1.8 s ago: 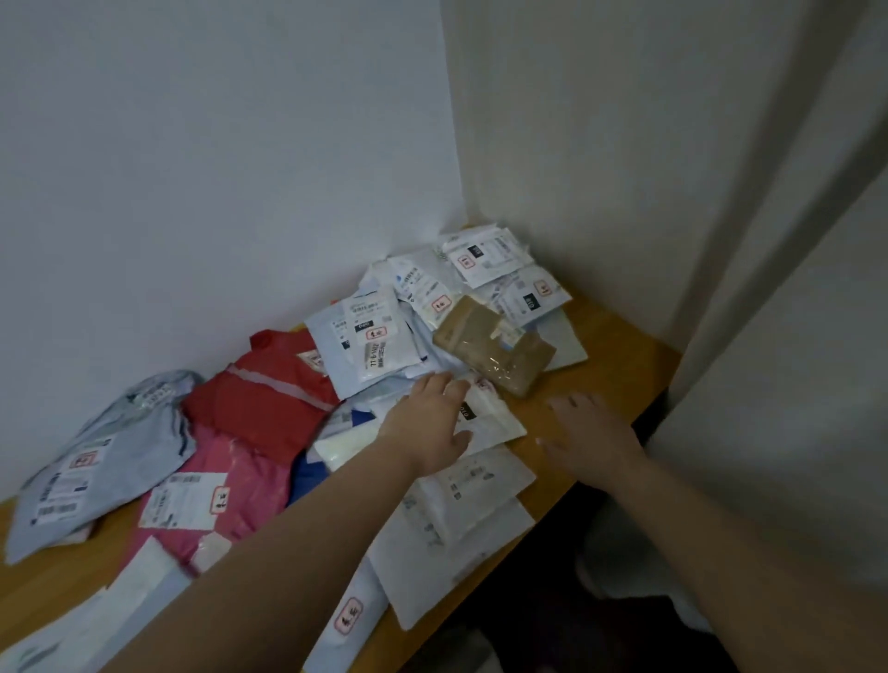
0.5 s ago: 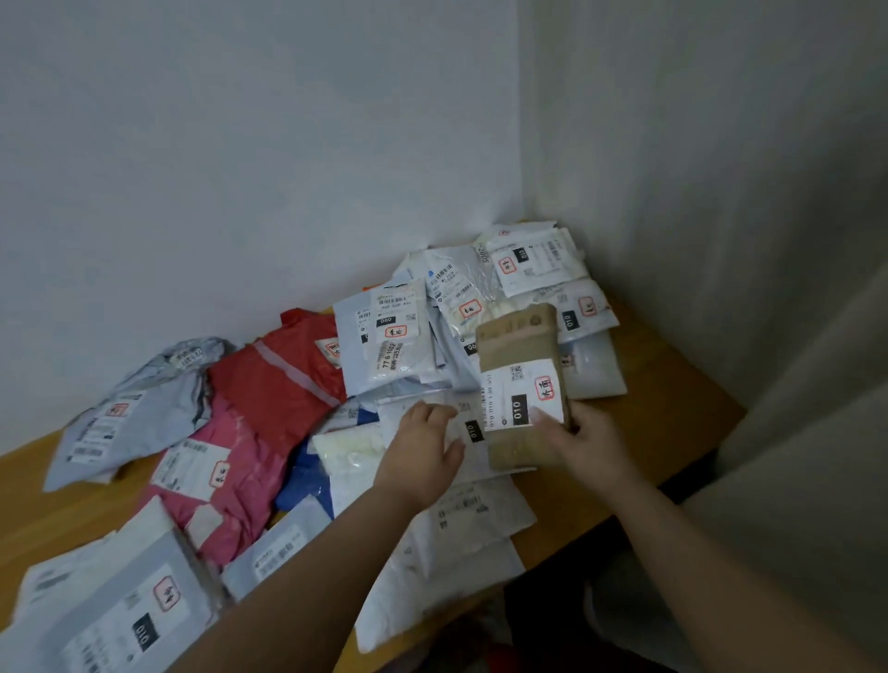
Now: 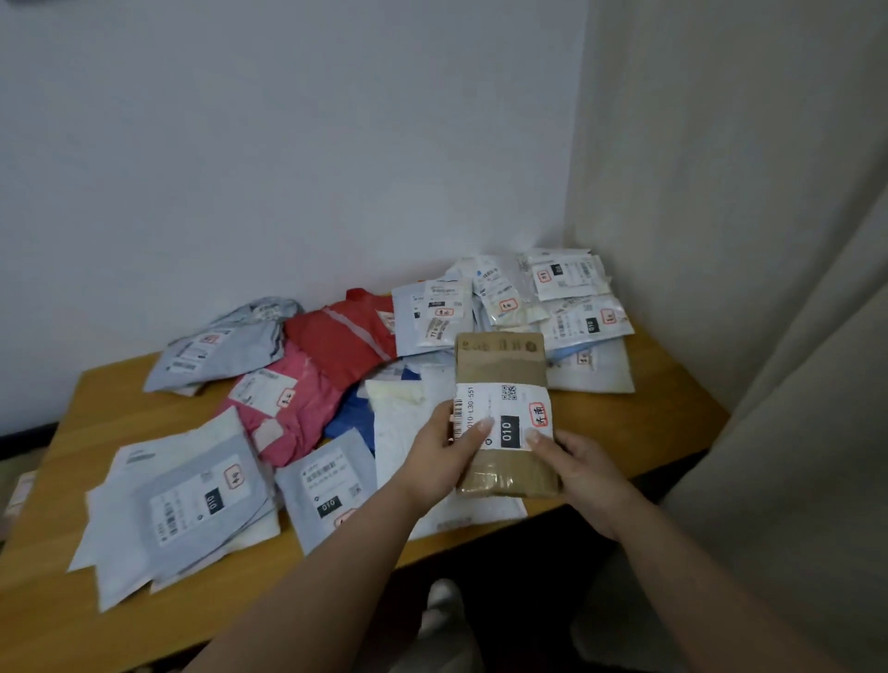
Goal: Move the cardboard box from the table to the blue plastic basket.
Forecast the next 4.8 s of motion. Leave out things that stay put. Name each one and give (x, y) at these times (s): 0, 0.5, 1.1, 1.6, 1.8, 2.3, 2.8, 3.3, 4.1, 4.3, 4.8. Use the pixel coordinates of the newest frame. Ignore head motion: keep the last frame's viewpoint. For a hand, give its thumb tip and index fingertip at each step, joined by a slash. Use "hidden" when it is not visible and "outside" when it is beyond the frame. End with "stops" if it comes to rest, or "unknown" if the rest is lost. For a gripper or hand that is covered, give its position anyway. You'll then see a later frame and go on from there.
flat brown cardboard box with white label: (502, 413) (361, 499) outside outside outside outside outside outside outside outside outside
left hand: (488, 420)/(479, 404) (324, 466)/(340, 459) outside outside outside outside outside outside outside outside outside
right hand: (525, 429)/(511, 432) (418, 436)/(425, 453) outside outside outside outside outside outside outside outside outside

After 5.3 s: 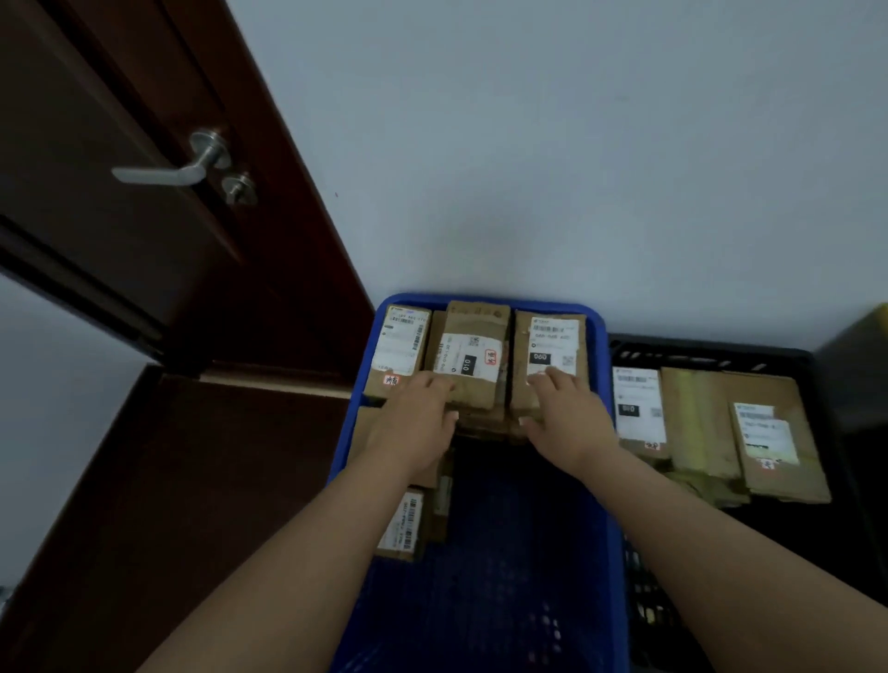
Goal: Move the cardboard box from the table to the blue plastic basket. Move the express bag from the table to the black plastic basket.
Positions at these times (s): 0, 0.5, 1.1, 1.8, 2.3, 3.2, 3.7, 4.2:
left hand: (456, 405)/(454, 374) (697, 459)/(700, 381) unknown
right hand: (520, 411)/(528, 372) (725, 488)/(748, 434) unknown

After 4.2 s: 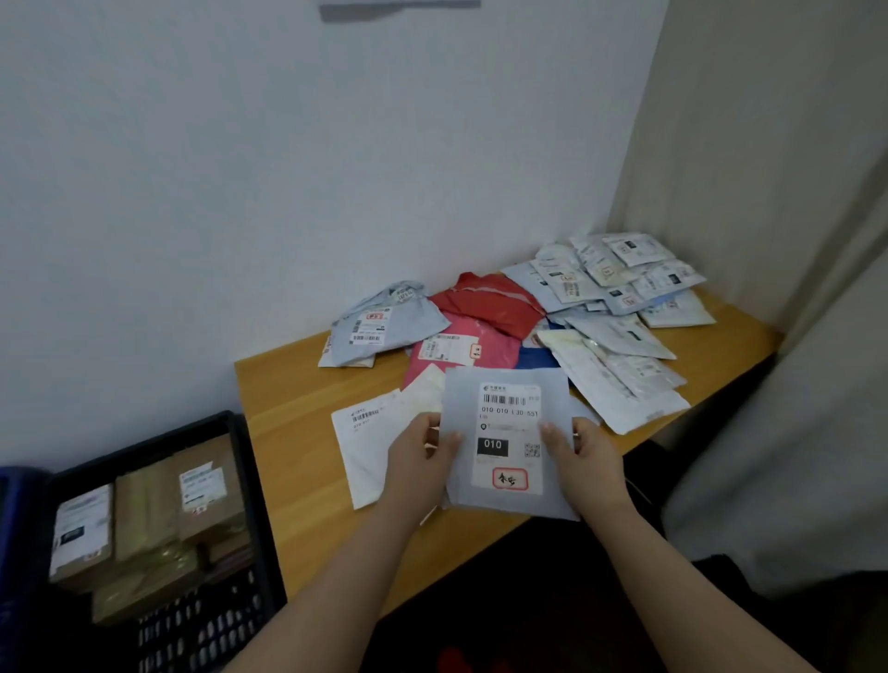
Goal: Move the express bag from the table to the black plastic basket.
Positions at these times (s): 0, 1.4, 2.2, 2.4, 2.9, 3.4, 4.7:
grey-blue express bag: (508, 441) (138, 656) (165, 658) (180, 654) (187, 666) stops
left hand: (456, 427)/(453, 422) outside/(28, 645) outside/(121, 661) outside/(139, 661) outside outside/(132, 659) (347, 487)/(349, 457)
right hand: (543, 419)/(544, 434) (175, 617)/(205, 574) (179, 643)/(194, 622) (205, 644)/(208, 632) outside (180, 669)/(190, 650) (393, 483)/(408, 451)

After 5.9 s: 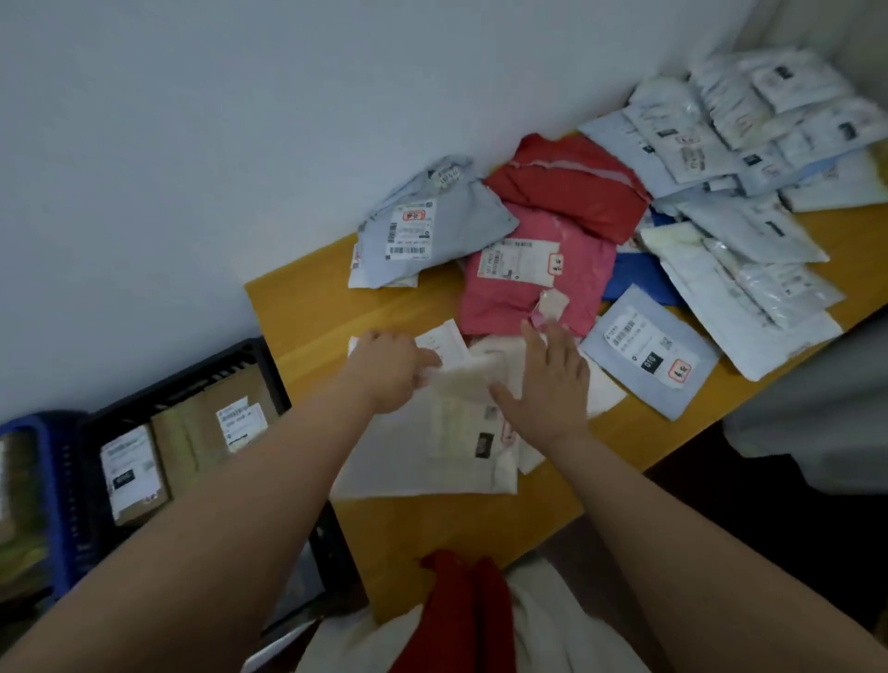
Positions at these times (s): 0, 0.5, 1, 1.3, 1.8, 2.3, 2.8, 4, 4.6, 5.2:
large white express bag with yellowish label: (433, 433) (419, 355) (388, 366) (319, 438) (209, 598) (240, 582) (252, 562) stops
small white express bag: (441, 343) (441, 343) (441, 343) (441, 343) (441, 343) (441, 343) (441, 343) (441, 343) (441, 343) (424, 381)
left hand: (423, 368)/(440, 351) (358, 374)/(318, 342) (347, 406)/(324, 386) (295, 486)/(256, 459) (182, 640)/(159, 623) (215, 624)/(208, 606) (226, 625)/(223, 599) (306, 429)/(309, 401) (420, 429)/(383, 400) (401, 416)/(380, 401)
right hand: (487, 374)/(527, 323) (483, 362)/(490, 371) (448, 381)/(453, 382) (375, 448)/(396, 425) (253, 587)/(278, 570) (263, 594)/(292, 563) (283, 605)/(294, 568) (345, 436)/(341, 398) (473, 410)/(499, 380) (439, 406)/(444, 396)

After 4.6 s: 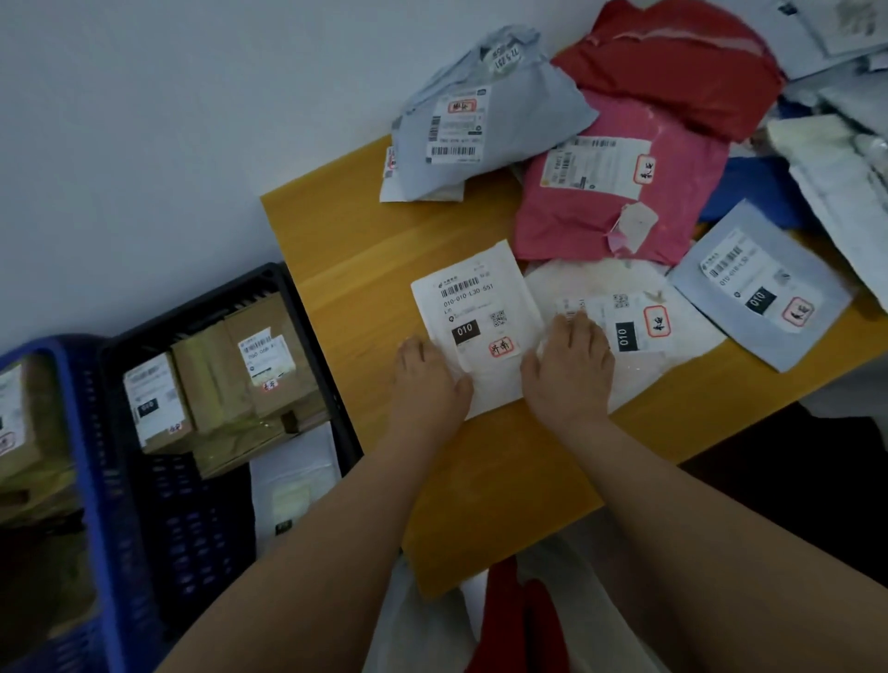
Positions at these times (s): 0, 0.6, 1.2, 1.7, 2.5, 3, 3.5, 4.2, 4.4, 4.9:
small white express bag: (479, 327) (447, 323) (268, 396) (211, 478) (294, 509) (225, 499) (54, 576) (123, 619) (118, 625) (139, 627)
left hand: (465, 370)/(421, 335) (443, 354)/(418, 335) (239, 426)/(196, 397) (177, 521)/(172, 495) (277, 537)/(275, 512) (208, 551)/(188, 518) (22, 639)/(4, 607) outside/(105, 642) (89, 671)/(88, 639) outside/(6, 571)
right hand: (530, 350)/(562, 317) (490, 343)/(496, 332) (319, 416)/(328, 367) (249, 489)/(248, 449) (310, 522)/(328, 493) (253, 530)/(260, 479) (80, 618)/(77, 567) (134, 671)/(137, 630) (113, 672)/(121, 627) (34, 604)/(43, 565)

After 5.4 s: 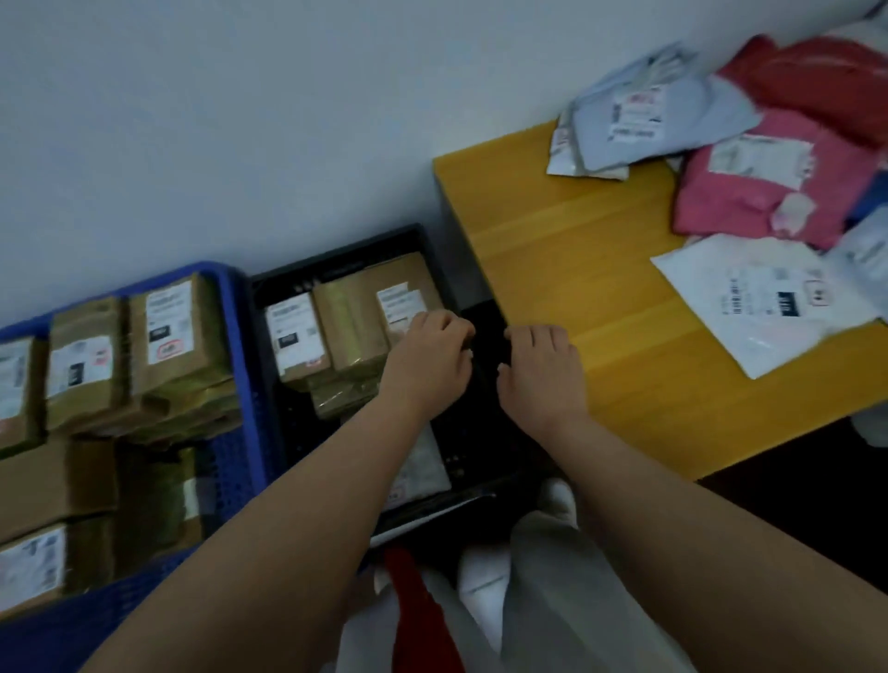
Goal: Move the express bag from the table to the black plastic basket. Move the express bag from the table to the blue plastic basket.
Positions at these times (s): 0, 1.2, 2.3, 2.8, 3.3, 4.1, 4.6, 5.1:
square off-white express bag: (760, 298) (689, 318) (596, 343) (539, 358) (421, 416) (393, 456) (419, 463) (419, 463)
left hand: (466, 345)/(468, 325) (623, 342)/(641, 314) (553, 365)/(511, 330) (525, 397)/(486, 384) (397, 465)/(380, 458) (369, 504)/(363, 478) (371, 445)/(367, 427) (529, 289)/(523, 263)
right hand: (500, 362)/(509, 331) (722, 344)/(734, 310) (654, 341)/(670, 299) (591, 357)/(622, 317) (460, 425)/(471, 381) (410, 490)/(421, 469) (413, 439)/(423, 420) (554, 298)/(559, 272)

